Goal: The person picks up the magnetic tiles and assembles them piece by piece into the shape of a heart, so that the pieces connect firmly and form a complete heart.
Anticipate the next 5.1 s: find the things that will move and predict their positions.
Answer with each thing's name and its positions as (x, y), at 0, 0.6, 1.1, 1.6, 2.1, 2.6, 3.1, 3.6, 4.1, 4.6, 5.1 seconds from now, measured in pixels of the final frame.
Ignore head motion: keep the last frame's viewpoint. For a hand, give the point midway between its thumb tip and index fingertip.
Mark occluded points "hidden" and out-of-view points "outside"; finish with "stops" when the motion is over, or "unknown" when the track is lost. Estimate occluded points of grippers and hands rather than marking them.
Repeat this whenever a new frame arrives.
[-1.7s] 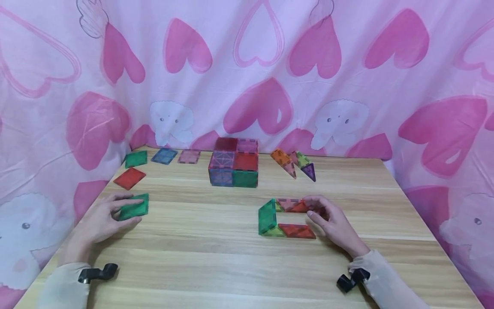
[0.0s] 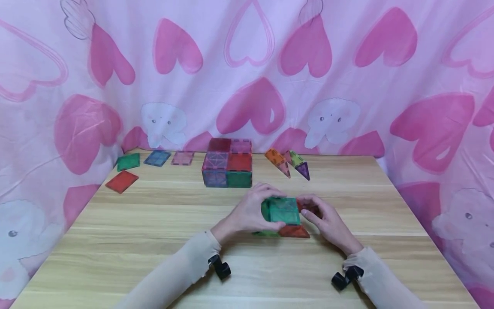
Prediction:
red square magnetic tile: (122, 181) (122, 181) (122, 181) (122, 181) (125, 181) (146, 179) (197, 172) (285, 197) (305, 219) stops
left hand: (286, 212) (266, 191) (194, 153) (135, 167) (122, 181) (142, 177) (192, 171) (283, 195) (312, 216) (306, 213) (271, 215)
right hand: (302, 206) (301, 206) (301, 206) (301, 206) (303, 205) (307, 203) (311, 201) (314, 199) (315, 197) (311, 199) (298, 214)

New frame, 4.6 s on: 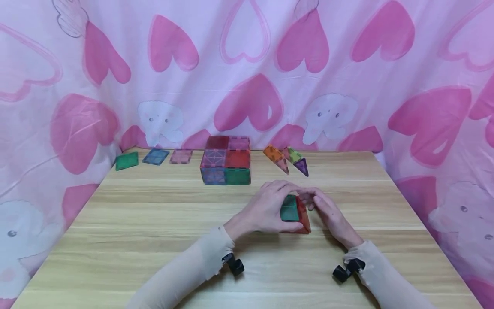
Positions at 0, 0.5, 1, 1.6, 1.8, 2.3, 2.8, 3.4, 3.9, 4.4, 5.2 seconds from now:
green square magnetic tile: (289, 209) (283, 207) (283, 207) (280, 214) (278, 221) (269, 217) (236, 213) (221, 195) stops
red square magnetic tile: (303, 215) (302, 212) (303, 212) (301, 210) (300, 210) (289, 206) (258, 204) (242, 186) stops
green-red trapezoid tile assembly: (289, 217) (280, 215) (280, 215) (277, 208) (278, 208) (267, 204) (237, 201) (222, 184) stops
pink-lime-purple trapezoid tile strip: (296, 160) (296, 160) (296, 160) (296, 160) (296, 160) (296, 160) (296, 160) (296, 160) (297, 158) (298, 158) (326, 186)
left hand: (304, 209) (269, 212) (264, 215) (266, 207) (265, 206) (255, 204) (221, 202) (205, 186) (201, 177) (172, 161) (164, 165)
right hand: (309, 196) (296, 210) (295, 212) (293, 212) (294, 208) (285, 208) (267, 203) (304, 168) (302, 163) (305, 164) (339, 195)

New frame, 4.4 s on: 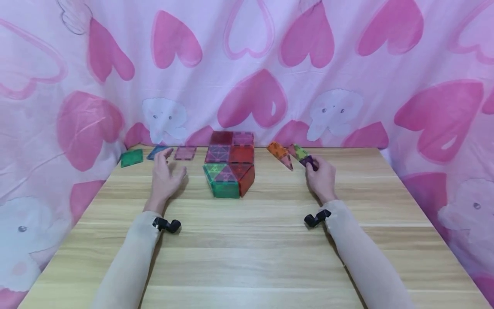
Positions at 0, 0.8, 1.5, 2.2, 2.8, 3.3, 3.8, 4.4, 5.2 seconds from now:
blue square magnetic tile: (156, 153) (162, 157) (160, 190) (222, 212) (264, 212) stops
pink-lime-purple trapezoid tile strip: (302, 155) (330, 183) (317, 197) (302, 211) (289, 227) stops
left hand: (176, 158) (168, 162) (164, 191) (222, 214) (266, 214) stops
right hand: (310, 161) (344, 192) (330, 203) (315, 214) (302, 228) (311, 211) (304, 173) (293, 166) (297, 167)

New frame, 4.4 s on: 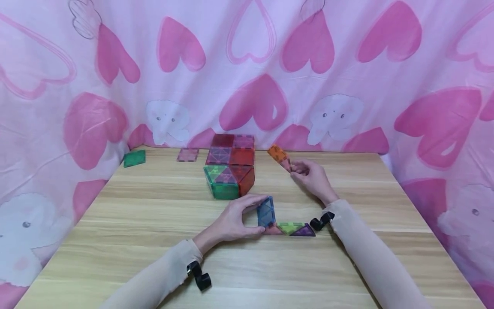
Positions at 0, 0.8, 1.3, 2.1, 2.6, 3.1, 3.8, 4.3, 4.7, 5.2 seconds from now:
green square magnetic tile: (134, 159) (134, 159) (134, 159) (134, 159) (134, 159) (134, 159) (138, 161) (146, 174) (145, 163) (202, 160)
orange-pink trapezoid tile strip: (280, 157) (282, 161) (289, 185) (290, 204) stops
left hand: (268, 215) (268, 214) (268, 215) (268, 216) (225, 160) (146, 156) (140, 168) (149, 177) (145, 162) (201, 161)
right hand: (293, 169) (297, 170) (309, 190) (306, 209) stops

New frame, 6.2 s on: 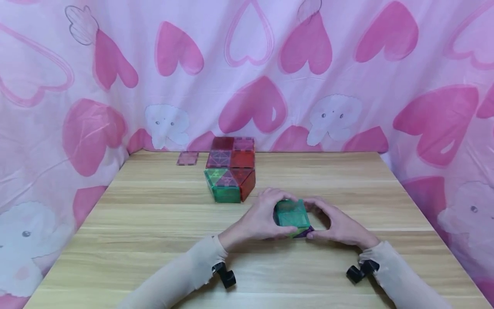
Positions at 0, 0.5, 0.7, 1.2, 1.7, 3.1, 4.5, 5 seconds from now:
pink square magnetic tile: (188, 158) (188, 158) (188, 158) (188, 158) (188, 159) (182, 151) (310, 213) (310, 217)
left hand: (298, 217) (297, 211) (284, 186) (191, 136) (188, 163) (177, 147) (316, 216) (282, 214)

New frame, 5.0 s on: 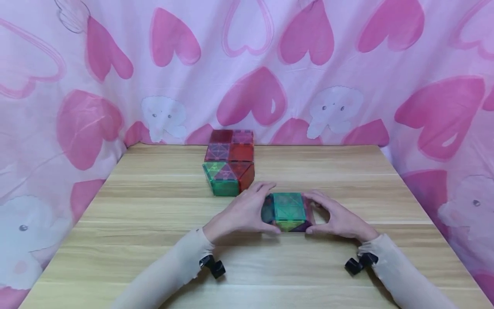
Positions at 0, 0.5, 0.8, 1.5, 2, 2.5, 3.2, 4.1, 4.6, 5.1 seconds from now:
green square magnetic tile: (225, 189) (225, 189) (225, 189) (225, 189) (225, 189) (228, 190) (231, 195) (245, 200) (268, 196) (300, 174)
green-red trapezoid tile assembly: (228, 177) (228, 177) (228, 177) (228, 177) (228, 177) (227, 178) (231, 177) (250, 184) (265, 171) (286, 156)
blue square magnetic tile: (268, 210) (267, 207) (272, 209) (271, 211) (285, 200) (302, 183) (274, 172) (280, 158) hidden hidden
green square magnetic tile: (289, 207) (292, 207) (296, 213) (296, 221) (310, 206) (319, 178) hidden hidden hidden hidden
orange-pink trapezoid tile strip: hidden hidden (296, 194) (293, 201) (304, 188) (310, 164) (275, 153) (271, 146) (255, 139) (241, 145)
multicolored square tile box: (230, 146) (230, 146) (230, 146) (230, 146) (230, 146) (233, 147) (237, 150) (240, 159) (240, 165) (261, 170)
left hand: (281, 208) (276, 209) (278, 207) (261, 173) (211, 153) (212, 156) (216, 160) (221, 166) (228, 180) (259, 199)
right hand: (304, 214) (306, 209) (307, 204) (308, 207) (323, 190) (321, 181) (284, 164) (290, 161) (309, 163) (310, 167)

